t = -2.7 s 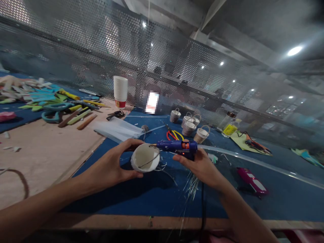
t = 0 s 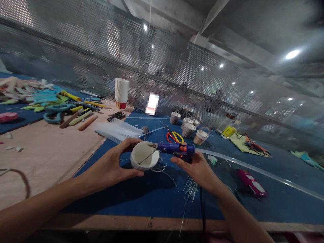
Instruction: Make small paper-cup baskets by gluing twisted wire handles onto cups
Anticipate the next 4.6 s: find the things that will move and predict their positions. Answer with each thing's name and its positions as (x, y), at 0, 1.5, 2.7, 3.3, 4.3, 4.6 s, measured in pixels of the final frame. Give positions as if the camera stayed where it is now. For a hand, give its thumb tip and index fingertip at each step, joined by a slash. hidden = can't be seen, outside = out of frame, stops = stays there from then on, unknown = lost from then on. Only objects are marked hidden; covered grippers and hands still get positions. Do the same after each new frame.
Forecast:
white paper-cup basket with wire handle: (145, 157) (143, 154) (143, 164) stops
blue hot glue gun with long glue stick: (177, 149) (180, 150) (174, 157) (174, 154) (168, 157) (167, 157)
left hand: (145, 172)/(145, 144) (142, 169)/(141, 141) (143, 175)/(155, 144) (144, 174)/(149, 143) (145, 173)/(148, 143) unknown
right hand: (173, 159)/(172, 152) (175, 161)/(171, 151) (171, 170)/(173, 158) (172, 166)/(176, 160) (168, 165)/(176, 165) (168, 165)/(175, 165)

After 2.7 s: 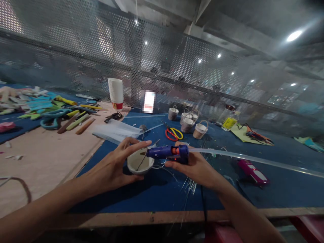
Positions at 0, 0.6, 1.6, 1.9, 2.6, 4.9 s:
blue hot glue gun with long glue stick: (170, 153) (170, 150) (164, 153) (163, 153) (163, 155) (169, 165)
left hand: (142, 173)/(150, 142) (142, 172)/(144, 141) (142, 171)/(143, 141) unknown
right hand: (168, 166)/(169, 154) (168, 162)/(173, 156) (164, 161)/(172, 160) (165, 161)/(172, 161) (164, 164)/(171, 161) (170, 179)/(168, 172)

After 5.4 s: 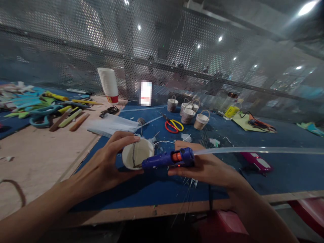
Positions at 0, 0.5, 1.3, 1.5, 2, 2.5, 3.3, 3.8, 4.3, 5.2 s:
blue hot glue gun with long glue stick: (171, 159) (169, 158) (171, 159) (172, 159) (172, 160) (171, 162) (168, 160) (173, 154) (161, 159) (175, 143)
right hand: (173, 175)/(170, 168) (170, 175)/(171, 164) (171, 176)/(170, 169) (171, 176)/(172, 169) (173, 177)/(177, 172) (173, 179)/(174, 170) (169, 178)/(167, 168) (174, 173)/(168, 159) (167, 167)/(174, 163) (173, 159)/(169, 150)

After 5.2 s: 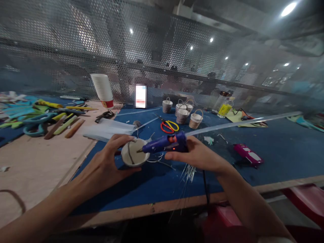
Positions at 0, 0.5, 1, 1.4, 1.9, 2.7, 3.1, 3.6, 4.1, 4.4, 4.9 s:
white paper-cup basket with wire handle: (136, 154) (135, 151) (134, 151) (133, 151) (128, 162) (133, 164) (141, 147) (142, 156) (134, 172) stops
blue hot glue gun with long glue stick: (168, 142) (173, 130) (181, 124) (202, 119) (226, 123) (212, 131) (208, 132) stops
right hand: (166, 157)/(163, 149) (171, 140)/(169, 147) (182, 134)/(176, 141) (205, 127)/(194, 136) (227, 129)/(216, 135) (209, 139)/(200, 142) (203, 138)/(195, 140) (205, 138)/(198, 140) stops

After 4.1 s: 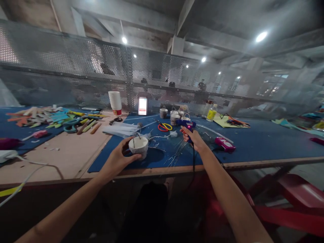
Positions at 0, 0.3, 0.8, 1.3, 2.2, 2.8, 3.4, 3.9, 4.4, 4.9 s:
blue hot glue gun with long glue stick: (187, 125) (187, 128) (190, 130) (194, 128) (189, 120) (184, 127) (187, 126) (188, 131) (188, 134) (190, 137)
right hand: (183, 128)/(181, 131) (183, 128)/(181, 132) (184, 129)/(183, 132) (185, 127)/(183, 131) (186, 127)/(184, 130) (181, 131)/(183, 134) (185, 128)/(183, 135) (187, 128)/(185, 137) (187, 130)/(189, 140) (188, 132)/(193, 140)

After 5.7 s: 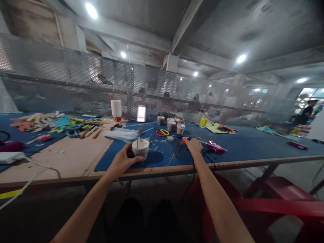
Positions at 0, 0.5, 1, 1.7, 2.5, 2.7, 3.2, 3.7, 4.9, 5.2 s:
white paper-cup basket with wire handle: (141, 149) (141, 149) (141, 148) (137, 143) (142, 145) (142, 144) (140, 144) stops
blue hot glue gun with long glue stick: (186, 139) (186, 140) (184, 141) (180, 143) stops
left hand: (143, 156)/(139, 143) (143, 157)/(139, 144) (143, 157)/(138, 142) (141, 153)/(133, 137) (142, 154)/(137, 141) (142, 155)/(138, 141) (141, 154)/(136, 141) (138, 150)/(137, 140) (131, 145)/(138, 141) (133, 149)/(136, 144)
right hand: (184, 137)/(191, 143) (185, 138)/(190, 143) (187, 137)/(192, 140) (184, 132)/(185, 131) (136, 153)/(143, 137) (138, 151)/(144, 136) (138, 151)/(145, 136) (140, 153)/(142, 137) (141, 154)/(142, 137) (137, 155)/(143, 136)

